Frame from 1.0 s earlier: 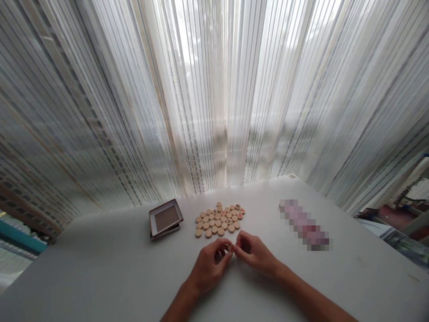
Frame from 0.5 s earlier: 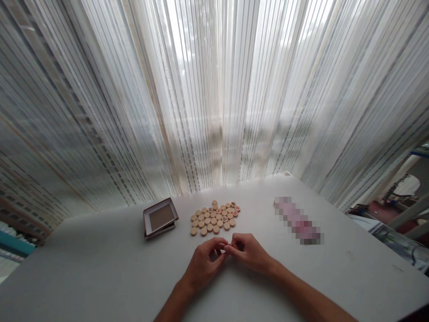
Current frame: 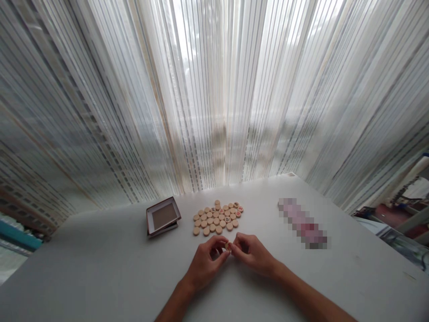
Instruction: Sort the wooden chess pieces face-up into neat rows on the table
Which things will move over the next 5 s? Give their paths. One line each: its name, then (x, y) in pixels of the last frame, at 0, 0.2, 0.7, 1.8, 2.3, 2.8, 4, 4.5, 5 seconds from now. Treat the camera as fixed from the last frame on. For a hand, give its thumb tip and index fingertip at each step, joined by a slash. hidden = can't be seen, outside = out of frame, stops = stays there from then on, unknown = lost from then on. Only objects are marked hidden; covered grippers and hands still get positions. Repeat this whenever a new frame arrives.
right hand: (231, 247)/(241, 253) (230, 249)/(240, 255) (231, 247)/(238, 257) (230, 249)/(238, 258) (230, 246)/(236, 252) (231, 250)/(238, 249) (233, 246)/(237, 249) (231, 253)/(233, 248) (231, 251)/(224, 245)

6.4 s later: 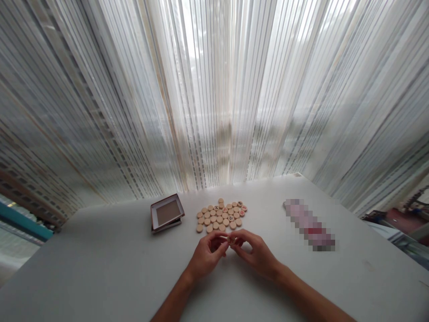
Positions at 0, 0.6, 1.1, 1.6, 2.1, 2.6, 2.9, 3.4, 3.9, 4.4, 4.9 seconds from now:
round wooden chess piece with red character: (230, 239) (236, 233) (245, 230) (248, 224) (253, 223) (258, 229) (258, 230) (260, 226) (261, 230) stops
left hand: (230, 243)/(230, 236) (228, 240)/(229, 238) (225, 245)/(228, 243) stops
right hand: (233, 245)/(230, 240) (238, 237)/(235, 231) (243, 231)/(245, 228) (247, 223)/(247, 223) (252, 224)/(254, 221) (256, 233)/(258, 232) (258, 231)/(256, 232) (260, 230)/(258, 228) (260, 230)/(260, 231) (261, 230)/(261, 232) (262, 216)/(259, 217)

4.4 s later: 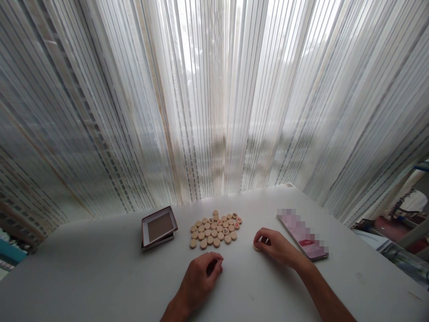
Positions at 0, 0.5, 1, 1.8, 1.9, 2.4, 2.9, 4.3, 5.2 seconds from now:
round wooden chess piece with dark character: (234, 216) (234, 216) (234, 216) (236, 214) (236, 213) (225, 241) (225, 257) (220, 259) (219, 254)
left hand: (222, 262)/(225, 262) (222, 261)/(225, 263) (221, 262)/(224, 262) (220, 261)/(223, 262) (220, 260)/(223, 262) (220, 258)/(223, 260) (223, 258)/(223, 259) (222, 260)/(222, 256) (222, 261)/(220, 252)
right hand: (257, 244)/(257, 246) (257, 229)/(255, 230) (245, 220)/(243, 219) (234, 211)/(234, 208) (235, 209)/(235, 206) (227, 242)/(224, 239) (227, 258)/(224, 252) (223, 263)/(219, 255) (223, 260)/(220, 250)

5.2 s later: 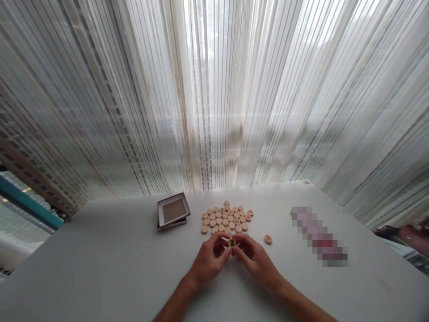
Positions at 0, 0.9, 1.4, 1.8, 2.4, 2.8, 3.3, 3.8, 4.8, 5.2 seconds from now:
left hand: (234, 249)/(232, 240) (236, 253)/(236, 244) (236, 251)/(236, 244) (238, 255)/(238, 248) (236, 251)/(236, 245) (236, 251)/(237, 244) (236, 255)/(238, 249) (236, 252)/(236, 243) stops
right hand: (235, 249)/(232, 239) (238, 244)/(236, 245) (237, 248)/(236, 244) (237, 245)/(239, 249) (238, 249)/(236, 244) (238, 249)/(236, 244) (238, 246)/(237, 248) (238, 253)/(234, 243) stops

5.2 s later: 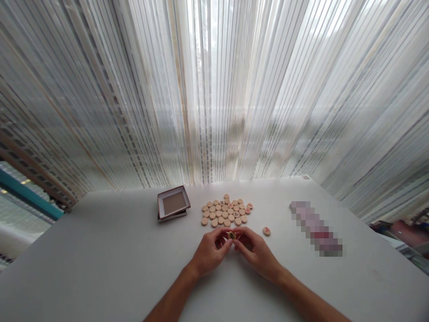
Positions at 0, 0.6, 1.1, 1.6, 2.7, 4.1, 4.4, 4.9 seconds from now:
round wooden chess piece with dark character: (232, 235) (233, 239) (232, 236) (231, 238) (230, 237) (246, 231) (261, 224) (260, 229)
left hand: (234, 240)/(235, 231) (233, 236)/(236, 236) (233, 239)/(233, 232) (232, 235)/(232, 235) (233, 237)/(233, 234) (237, 240)/(235, 239) stops
right hand: (235, 241)/(232, 232) (233, 245)/(230, 236) (234, 242)/(231, 234) (263, 217)/(261, 219) (257, 230)/(254, 226) (248, 237)/(246, 229) (263, 229)/(260, 223) (262, 235)/(258, 229)

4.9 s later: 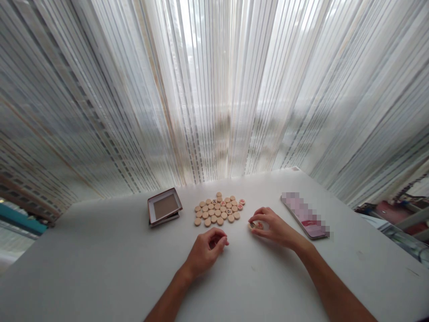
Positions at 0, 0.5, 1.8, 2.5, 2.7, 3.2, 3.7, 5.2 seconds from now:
round wooden chess piece with red character: (242, 202) (242, 202) (251, 211) (252, 211) (253, 211) (231, 232) (224, 239) (224, 235)
right hand: (253, 230)/(249, 224) (253, 231)/(249, 224) (254, 208)/(252, 210) (254, 212)/(252, 208) (253, 212)/(252, 209) (234, 238)/(226, 225) (228, 244)/(221, 235) (227, 240)/(223, 231)

